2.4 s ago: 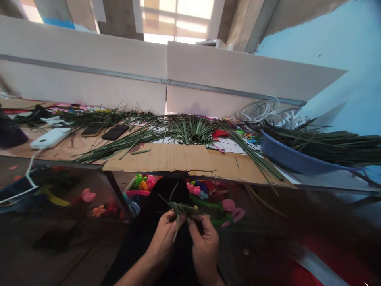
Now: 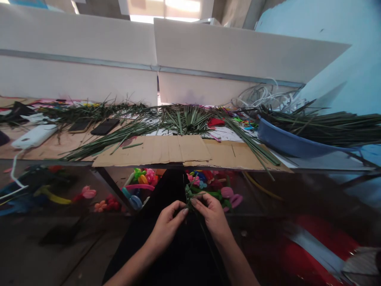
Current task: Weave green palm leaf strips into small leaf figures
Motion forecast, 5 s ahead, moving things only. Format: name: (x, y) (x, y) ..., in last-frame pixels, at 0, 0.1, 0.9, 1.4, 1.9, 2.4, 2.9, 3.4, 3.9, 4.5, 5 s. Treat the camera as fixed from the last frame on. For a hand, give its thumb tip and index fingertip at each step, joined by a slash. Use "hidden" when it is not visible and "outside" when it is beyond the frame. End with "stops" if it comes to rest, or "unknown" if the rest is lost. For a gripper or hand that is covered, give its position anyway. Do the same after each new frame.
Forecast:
woven green palm leaf figure: (189, 199) (189, 199) (187, 197) (189, 198) (200, 200) (194, 200) (192, 201) (190, 204) stops
left hand: (189, 208)/(189, 215) (189, 208)/(189, 214) (186, 205)/(187, 214) (189, 205)/(187, 214) (186, 211)/(193, 216) (191, 209)/(191, 212) (189, 207)/(188, 208) (182, 205)/(184, 208) (182, 206)/(183, 209) (182, 206)/(183, 208) (181, 205)/(186, 198)
right hand: (191, 199)/(192, 203) (191, 198)/(192, 203) (189, 200)/(190, 205) (190, 201)/(192, 204) (201, 203)/(201, 198) (195, 203)/(195, 207) (194, 208)/(195, 212) (191, 211)/(191, 213) (191, 211)/(194, 216) (191, 215)/(191, 215) (190, 214)/(191, 214)

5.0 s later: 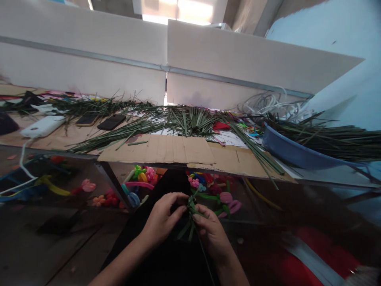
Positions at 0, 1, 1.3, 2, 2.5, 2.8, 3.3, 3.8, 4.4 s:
left hand: (183, 206)/(188, 200) (184, 204)/(186, 207) (185, 202)/(185, 187) (187, 214)/(188, 207) (189, 210)/(186, 214) (189, 209)/(187, 213) (187, 208)/(185, 214) (190, 208)/(186, 213) (190, 207)/(187, 211)
right hand: (192, 216)/(193, 215) (191, 212)/(191, 216) (193, 207)/(192, 211) (195, 205)/(193, 210) (195, 206)/(193, 213) (195, 206)/(195, 213) (194, 208)/(192, 213) (194, 208)/(191, 211) (193, 207)/(190, 208)

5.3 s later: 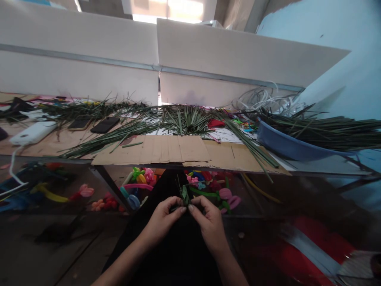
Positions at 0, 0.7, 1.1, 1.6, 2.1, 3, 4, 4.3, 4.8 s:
right hand: (191, 205)/(189, 210) (190, 204)/(191, 208) (192, 203)/(192, 205) (194, 202)/(192, 202) (192, 204)/(189, 205) (190, 205)/(187, 207) (190, 202)/(189, 206) (188, 200)/(188, 205) (190, 199)/(192, 203)

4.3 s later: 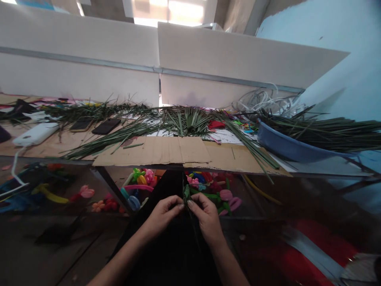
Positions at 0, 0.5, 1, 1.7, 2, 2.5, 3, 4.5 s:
woven green palm leaf figure: (186, 196) (190, 195) (191, 194) (185, 193) (185, 193) (183, 192) (177, 180) (166, 120)
small pink scissors: (214, 141) (214, 141) (214, 141) (214, 141) (214, 141) (214, 141) (214, 141) (208, 134)
left hand: (184, 206)/(182, 212) (185, 209)/(186, 211) (183, 209)/(188, 212) (187, 205)/(187, 200) (186, 206)/(182, 206) (185, 199)/(180, 204) (179, 186)/(177, 191) (167, 119)/(162, 124)
right hand: (188, 201)/(189, 206) (191, 199)/(192, 204) (192, 197)/(193, 201) (188, 199)/(189, 203) (188, 200)/(189, 205) (186, 198)/(184, 200) (182, 190)/(182, 194) (213, 139)/(210, 139)

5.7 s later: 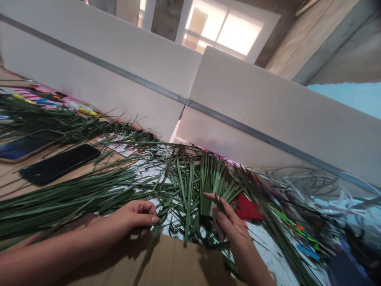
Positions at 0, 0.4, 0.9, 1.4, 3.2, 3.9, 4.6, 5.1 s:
woven green palm leaf figure: (162, 214) (162, 215) (163, 217) (164, 218) (167, 232) (165, 232) stops
left hand: (163, 219)/(151, 223) (162, 218)/(151, 221) (163, 222)/(152, 225) (162, 224)/(152, 227) (163, 240)/(161, 242) (117, 201)/(116, 197) (139, 199)/(134, 199) (141, 201)/(134, 203)
right hand: (217, 208)/(207, 196) (201, 219)/(194, 219) (198, 222)/(191, 218) (197, 221)/(190, 219) unknown

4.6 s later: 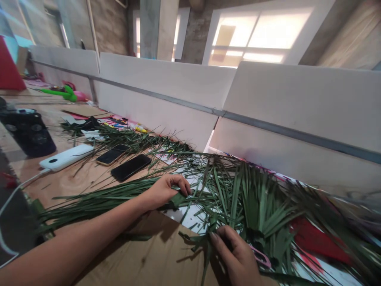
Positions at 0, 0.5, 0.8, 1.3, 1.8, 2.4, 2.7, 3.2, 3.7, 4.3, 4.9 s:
woven green palm leaf figure: (209, 235) (207, 235) (207, 236) (209, 245) (209, 232) (205, 224) (202, 214) (194, 210) (192, 209) (195, 213) (203, 218)
short green palm leaf strip: (177, 199) (176, 201) (182, 205) (195, 236) (224, 216) (225, 215) (220, 218) (217, 224) (215, 233) (219, 218) (214, 218)
left hand: (188, 198)/(183, 197) (191, 199)/(185, 200) (195, 204)/(186, 206) (209, 238)/(206, 237) (200, 227)/(212, 214) (202, 216)/(205, 218) (202, 201)/(196, 207) (197, 208)/(195, 191) (194, 207)/(192, 197) (197, 211)/(195, 201) (203, 220)/(201, 208)
right hand: (212, 234)/(217, 248) (210, 235)/(217, 251) (212, 237)/(214, 247) (216, 238)/(211, 227) (245, 221)/(242, 217) (248, 219)/(241, 216) (236, 223)/(230, 221) (227, 224)/(222, 215) (221, 230)/(219, 229) (225, 226)/(221, 226) (227, 229)/(213, 211)

